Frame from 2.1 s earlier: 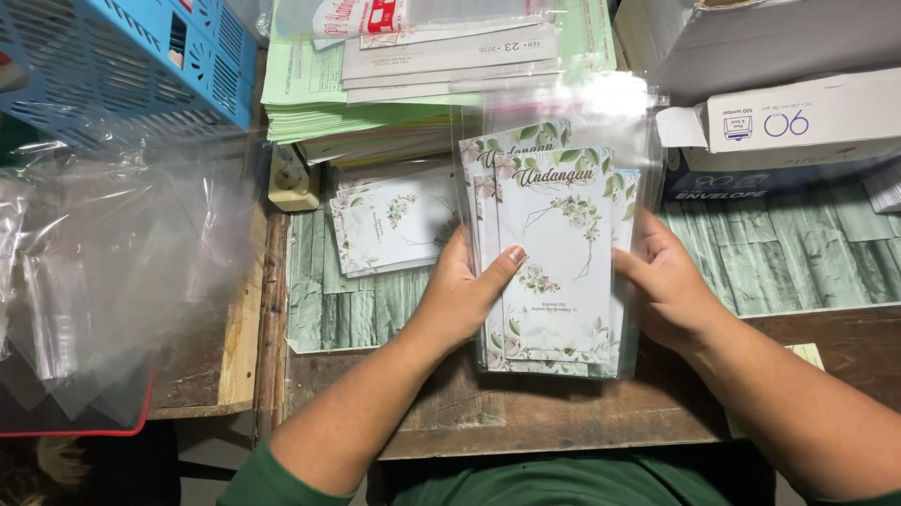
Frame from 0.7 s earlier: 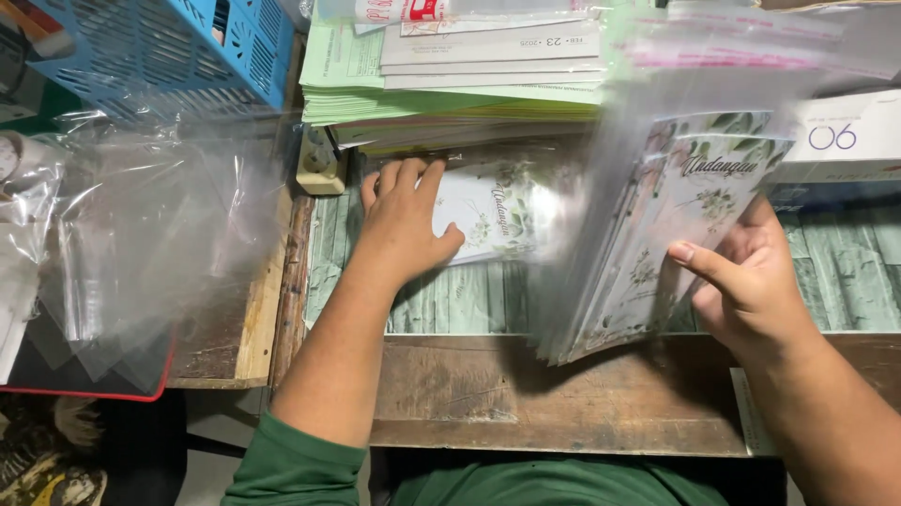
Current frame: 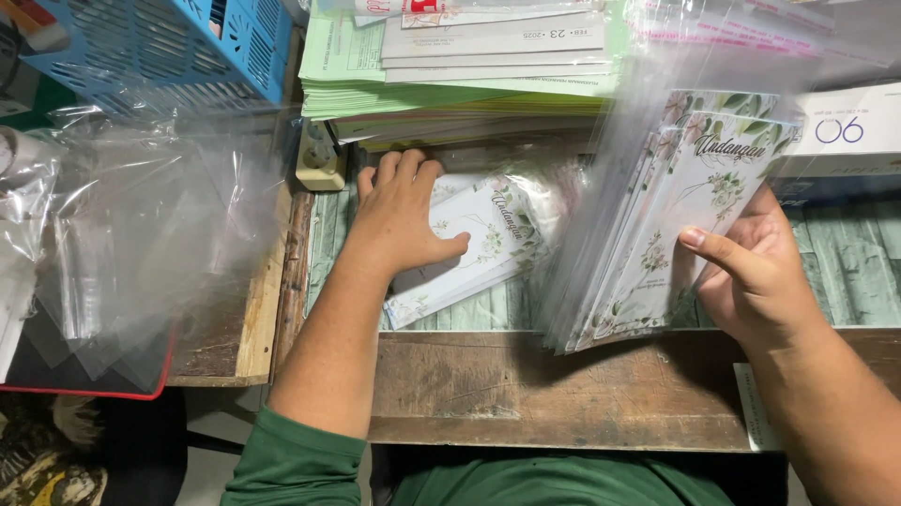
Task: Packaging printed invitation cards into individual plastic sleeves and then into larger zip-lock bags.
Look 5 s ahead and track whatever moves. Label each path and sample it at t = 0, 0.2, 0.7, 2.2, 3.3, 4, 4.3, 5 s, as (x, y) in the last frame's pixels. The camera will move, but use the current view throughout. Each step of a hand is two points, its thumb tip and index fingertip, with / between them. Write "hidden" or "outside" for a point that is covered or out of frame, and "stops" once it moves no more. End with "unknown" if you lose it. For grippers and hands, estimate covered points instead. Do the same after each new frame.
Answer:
thick stack of sleeved floral invitations: (669, 204) (674, 201) (672, 200) (608, 226) (660, 229) (660, 215) (706, 200) (618, 303)
small bunch of sleeved floral invitations: (465, 242) (469, 259) (470, 268) (544, 243) hidden hidden hidden hidden
left hand: (466, 242)/(439, 178) (471, 246)/(438, 198) (476, 275)/(447, 207) (530, 242)/(514, 200) (616, 295)/(553, 184) (590, 261)/(566, 207) (589, 311)/(564, 198) (577, 339)/(551, 250)
right hand: (690, 236)/(713, 166) (694, 234)/(717, 164) (690, 234)/(716, 166) (624, 252)/(648, 197) (640, 267)/(664, 229) (622, 256)/(648, 213) (658, 264)/(719, 198) (651, 311)/(664, 291)

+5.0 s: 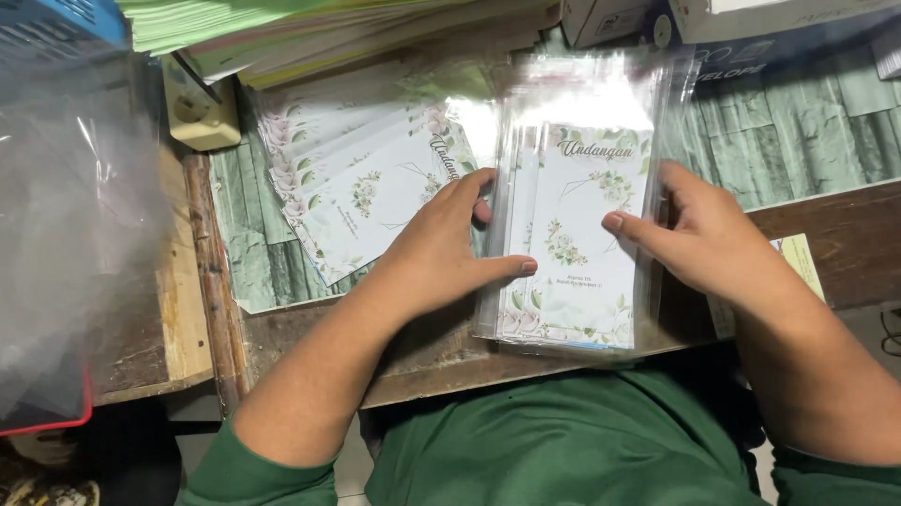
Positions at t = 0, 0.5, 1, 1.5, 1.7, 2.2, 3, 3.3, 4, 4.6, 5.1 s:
thick stack of sleeved floral invitations: (574, 218) (569, 219) (571, 218) (571, 233) (567, 232) (567, 232) (567, 242) stops
single sleeved floral invitation: hidden hidden hidden (578, 251) (572, 250) (555, 230) (465, 179) (518, 109) (642, 131) (878, 63) (585, 206)
left hand: (534, 268)/(495, 171) (528, 244)/(475, 238) (519, 250)/(467, 258) (522, 317)/(497, 315) (512, 312)/(490, 306) (498, 292)/(468, 273) (404, 222)/(421, 212) (418, 194)/(421, 159) (469, 229)/(477, 170) (520, 314)/(535, 235) (496, 351)/(493, 251)
right hand: (610, 220)/(623, 194) (585, 352)/(586, 285) (581, 351)/(576, 338) (562, 390)/(564, 397) (544, 392)/(550, 400) (527, 391)/(518, 331) (540, 364)/(537, 309) (565, 337)/(570, 287) outside outside (693, 109)/(669, 54)

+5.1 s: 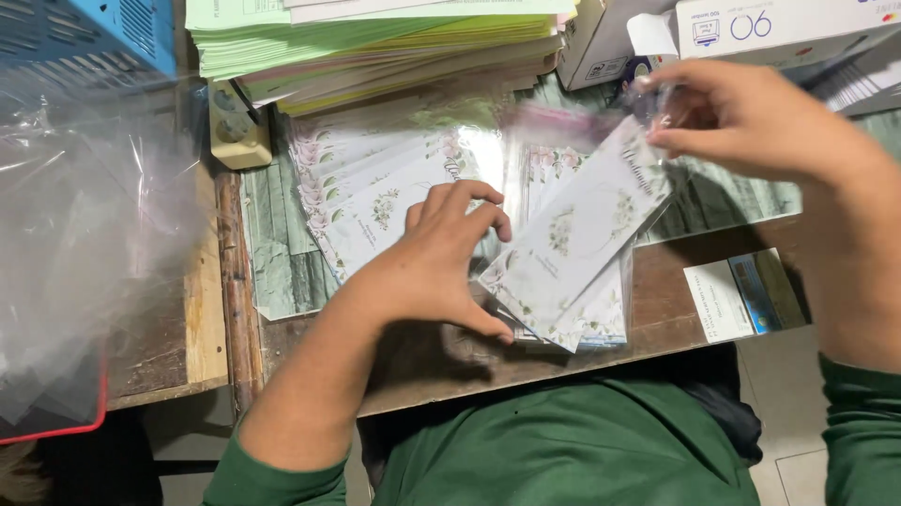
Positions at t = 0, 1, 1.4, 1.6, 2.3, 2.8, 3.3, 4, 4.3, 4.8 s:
thick stack of sleeved floral invitations: (566, 239) (579, 237) (584, 236) (579, 235) (576, 239) (578, 234) (610, 198) (683, 162) (667, 178) (660, 171)
single sleeved floral invitation: (580, 225) (597, 262) (594, 255) (592, 254) (587, 255) hidden hidden hidden hidden hidden
left hand: (509, 340)/(504, 250) (533, 278)/(504, 292) (556, 311)/(528, 312) (540, 255)/(504, 266) (535, 246)/(507, 259) (576, 249)/(533, 254) (562, 259)/(542, 218) (558, 255)/(548, 216) (563, 260)/(550, 193) (552, 251)/(548, 182)
right hand: (670, 139)/(647, 95) (629, 307)/(631, 266) (616, 272)/(626, 244) (609, 266)/(616, 238) (602, 270)/(604, 239) (603, 273)/(604, 239) (622, 260)/(688, 187) (644, 242)/(690, 192) (626, 258)/(663, 244) (626, 228)/(649, 217)

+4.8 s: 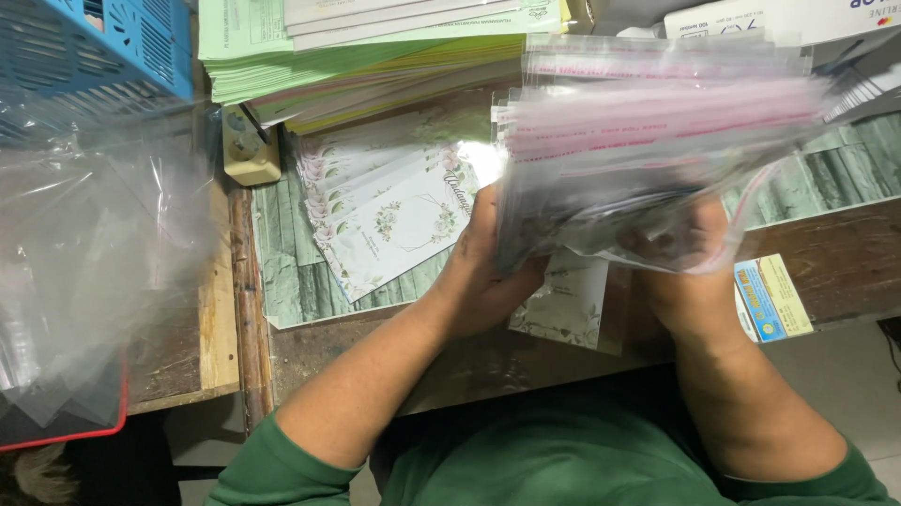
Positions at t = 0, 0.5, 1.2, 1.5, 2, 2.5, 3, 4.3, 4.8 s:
thick stack of sleeved floral invitations: (641, 176) (637, 169) (769, 214) (758, 220) (755, 198) (668, 207) (663, 190) (689, 194) (674, 188)
single sleeved floral invitation: (566, 292) (566, 292) (571, 257) (569, 255) (581, 251) (564, 208) hidden hidden hidden
small bunch of sleeved floral invitations: (403, 218) (403, 218) (403, 218) (403, 218) (403, 218) (403, 218) (403, 218) (418, 215) (422, 225)
left hand: (541, 255)/(535, 189) (538, 247)/(539, 197) (551, 277)/(522, 243) (563, 274)/(516, 221) (566, 267)/(547, 203) (546, 234)/(560, 193) (567, 284)/(545, 207) (448, 217)/(392, 140) (422, 212)/(390, 174)
right hand: (619, 232)/(641, 220) (614, 238)/(635, 187) (829, 239)/(828, 279) (797, 231)/(816, 193) (777, 232)/(789, 186) (680, 251)/(697, 195) (639, 266)/(676, 267) (704, 232)/(761, 179) (697, 230)/(726, 166)

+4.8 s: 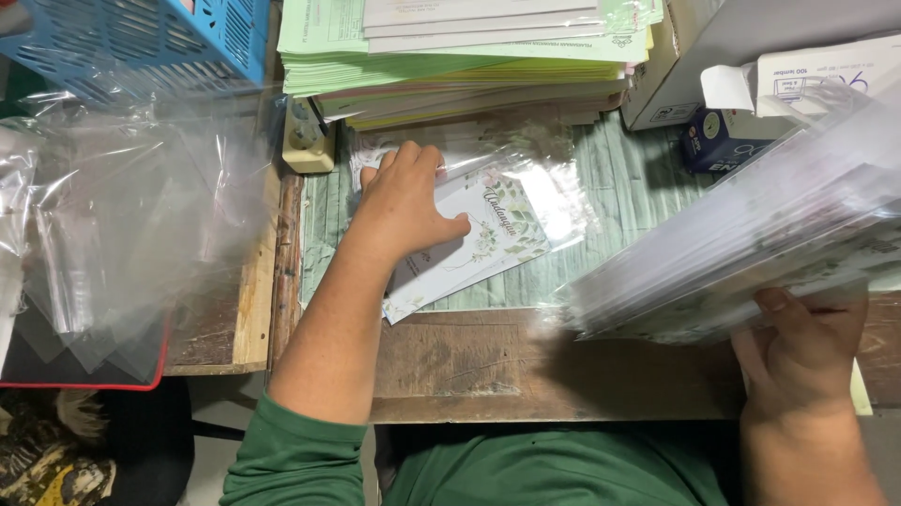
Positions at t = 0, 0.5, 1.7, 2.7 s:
thick stack of sleeved floral invitations: (739, 239) (743, 233) (635, 254) (702, 208)
small bunch of sleeved floral invitations: (465, 236) (462, 237) (624, 268) hidden
left hand: (467, 223)/(440, 181) (440, 228)/(437, 207) (578, 257)/(560, 228) (612, 288)/(565, 171)
right hand: (759, 289)/(802, 225) (752, 285)/(785, 229) (674, 283)/(675, 245) (678, 278)/(714, 231)

